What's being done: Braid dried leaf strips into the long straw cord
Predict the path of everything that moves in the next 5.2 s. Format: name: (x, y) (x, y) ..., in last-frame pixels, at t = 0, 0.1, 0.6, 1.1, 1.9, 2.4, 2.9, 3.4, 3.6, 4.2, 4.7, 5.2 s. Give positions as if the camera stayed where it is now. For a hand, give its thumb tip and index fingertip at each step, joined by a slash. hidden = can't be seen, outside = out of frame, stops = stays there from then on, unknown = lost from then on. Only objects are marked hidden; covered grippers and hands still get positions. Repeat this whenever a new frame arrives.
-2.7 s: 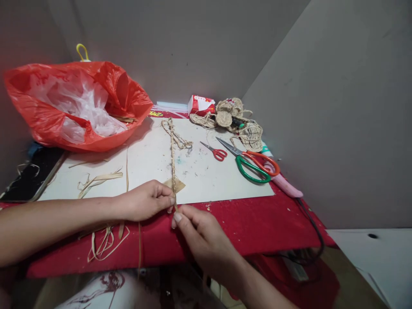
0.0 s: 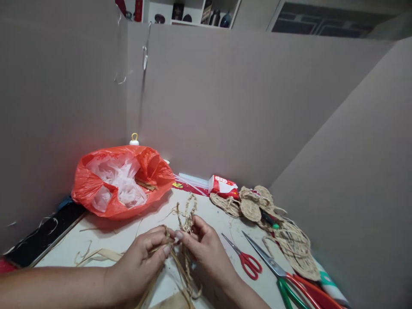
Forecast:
long braided straw cord: (185, 225) (182, 228) (174, 225) (171, 228) (177, 230) (170, 234) (167, 233) (177, 231) (178, 234) (172, 240) (181, 246) (173, 251)
left hand: (173, 248)/(177, 260) (173, 247)/(178, 259) (171, 242)/(170, 254) (166, 227)/(161, 243) (163, 244)/(167, 253) (166, 253)/(177, 254) (165, 239)/(162, 250) (167, 221)/(156, 235) (168, 224)/(159, 238) (165, 246)/(170, 255) (175, 255)/(165, 268) (172, 252)/(173, 266)
right hand: (175, 233)/(185, 230) (171, 241)/(178, 233) (180, 242)/(176, 248) (176, 250)/(175, 258) (188, 230)/(190, 237) (175, 250)/(168, 225) (179, 249)/(170, 226) (192, 241)/(184, 244) (193, 245)/(186, 248) (179, 248)/(173, 249) (192, 242)/(193, 253) (176, 240)/(178, 256)

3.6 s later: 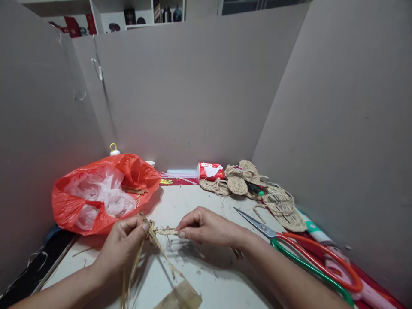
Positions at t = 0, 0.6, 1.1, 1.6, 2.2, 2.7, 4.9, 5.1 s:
long braided straw cord: (164, 231) (159, 238) (168, 242) (163, 249) (177, 242) (191, 188) (256, 153) (188, 194)
left hand: (152, 225)/(147, 241) (154, 247)/(159, 253) (161, 252)/(154, 268) (160, 250)/(164, 263) (163, 282)/(159, 301) (130, 199)/(132, 198) (129, 199)/(132, 206) (144, 210)/(143, 218)
right hand: (180, 238)/(176, 242) (167, 244)/(162, 247) (180, 235)/(182, 245) (166, 238)/(170, 252) (182, 209)/(189, 221) (207, 178)/(205, 178) outside (248, 139)/(256, 141)

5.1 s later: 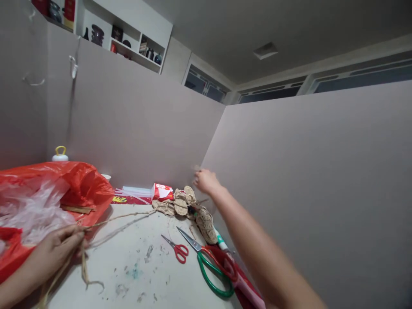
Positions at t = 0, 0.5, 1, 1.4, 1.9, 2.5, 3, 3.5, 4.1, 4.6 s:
long braided straw cord: (145, 214) (136, 222) (134, 236) (127, 227) (125, 249) (154, 213) (143, 207) (142, 213) (142, 214) (149, 222)
left hand: (91, 233)/(87, 242) (101, 251)/(99, 271) (106, 269)/(102, 288) (106, 254)/(97, 269) (113, 261)/(106, 281) (151, 220)/(147, 230) (138, 221)/(139, 232) (136, 230)/(139, 234) (138, 234)/(139, 238) (138, 238)/(139, 245)
right hand: (194, 173)/(199, 175) (125, 251)/(126, 252) (95, 273)/(98, 277) (148, 234)/(144, 232) (128, 253)/(128, 255) (159, 210)/(162, 220) (156, 204)/(152, 203) (142, 218)/(139, 216) (142, 219)/(142, 220) (149, 224)/(154, 225)

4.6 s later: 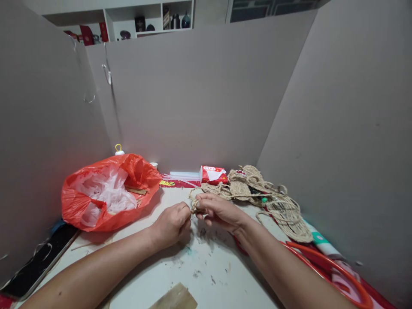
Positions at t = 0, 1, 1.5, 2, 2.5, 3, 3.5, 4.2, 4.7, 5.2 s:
long braided straw cord: (194, 203) (193, 207) (192, 209) (202, 207) (199, 206) (186, 197) (187, 199) (184, 202) (181, 197) (181, 197)
left hand: (185, 219)/(187, 225) (183, 219)/(186, 226) (187, 215)/(189, 222) (197, 227)/(194, 236) (198, 220)/(199, 229) (189, 208)/(189, 210) (188, 203)/(190, 202) unknown
right hand: (193, 206)/(199, 207) (193, 212)/(200, 214) (192, 201)/(197, 205) (201, 189)/(209, 195) (199, 191)/(203, 197) (185, 188)/(185, 191) (183, 189)/(185, 188) (184, 192)/(185, 195) (179, 210)/(179, 214) (183, 210)/(185, 211)

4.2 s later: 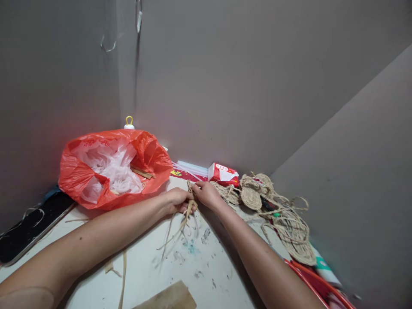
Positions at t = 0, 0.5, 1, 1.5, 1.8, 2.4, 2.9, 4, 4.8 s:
right hand: (192, 184)/(193, 187) (188, 203)/(187, 207) (191, 203)/(193, 205) (192, 200)/(198, 204) (191, 201)/(196, 205) (191, 198)/(197, 202) (192, 200)/(194, 206) (189, 215)/(190, 222) (190, 198)/(198, 206)

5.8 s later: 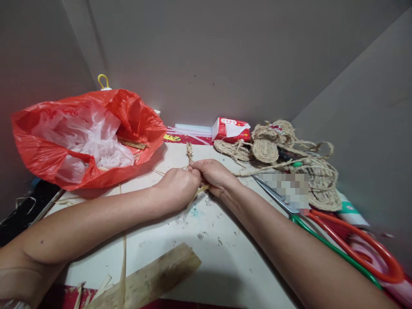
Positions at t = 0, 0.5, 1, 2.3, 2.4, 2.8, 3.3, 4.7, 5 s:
narrow dried leaf strip: (124, 245) (124, 245) (124, 245) (124, 245) (124, 245) (124, 245) (124, 245) hidden (139, 208)
left hand: (189, 187)/(192, 183) (177, 147)/(172, 155) (191, 162)/(194, 169) (195, 165)/(190, 169) (194, 166)/(192, 170) (193, 165)/(189, 170) (193, 169)/(191, 173) unknown
right hand: (188, 165)/(194, 171) (191, 164)/(200, 167) (193, 165)/(197, 170) (189, 184)/(190, 192) (184, 200)/(191, 207) (192, 159)/(195, 170) (189, 165)/(200, 172) (191, 164)/(204, 173) (191, 163)/(204, 172)

